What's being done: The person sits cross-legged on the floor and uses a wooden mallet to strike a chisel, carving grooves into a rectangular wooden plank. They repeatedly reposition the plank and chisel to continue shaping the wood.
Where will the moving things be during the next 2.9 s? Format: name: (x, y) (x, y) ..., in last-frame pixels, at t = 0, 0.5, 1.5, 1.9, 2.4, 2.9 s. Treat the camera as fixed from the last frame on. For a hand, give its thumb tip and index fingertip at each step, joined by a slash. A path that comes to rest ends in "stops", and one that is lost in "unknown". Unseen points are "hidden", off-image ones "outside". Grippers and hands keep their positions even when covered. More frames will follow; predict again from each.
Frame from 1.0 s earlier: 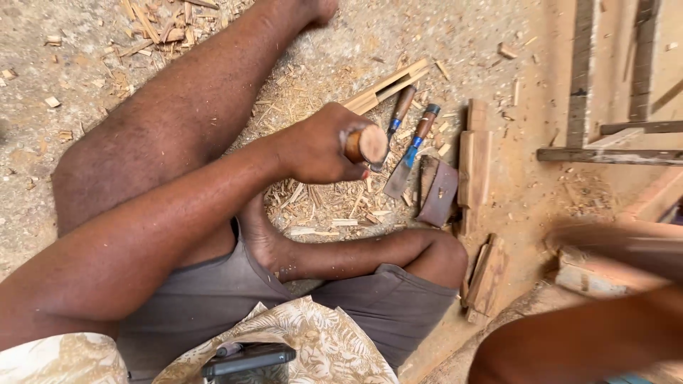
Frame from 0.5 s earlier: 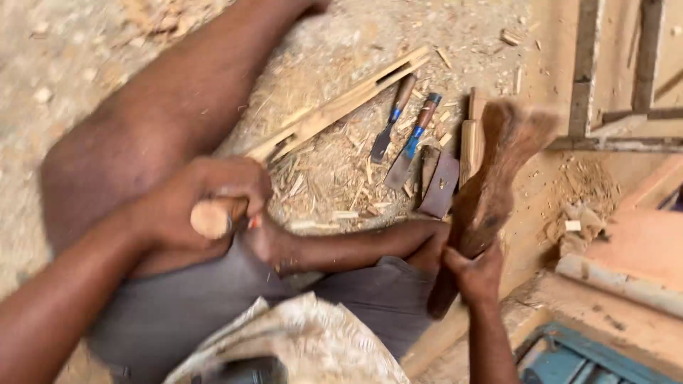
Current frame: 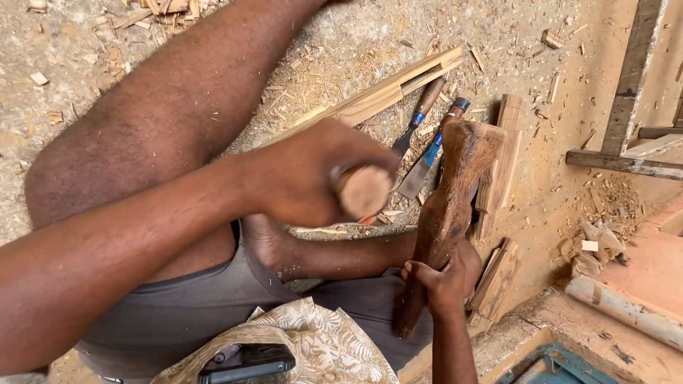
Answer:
chisel with thick round wooden handle: (361, 190) (431, 97) (390, 139) (404, 138) (401, 148) (407, 150)
dark wooden club mallet: (446, 213) (454, 221) (393, 235) (371, 232) stops
left hand: (360, 216)/(374, 197) (422, 137)/(437, 96) (421, 182)/(433, 127) (434, 187)/(430, 140) (428, 194)/(424, 151) (415, 195)/(423, 164)
right hand: (419, 262)/(436, 240) (416, 270)/(434, 248) (375, 263)/(381, 246) (358, 262)/(366, 239) stops

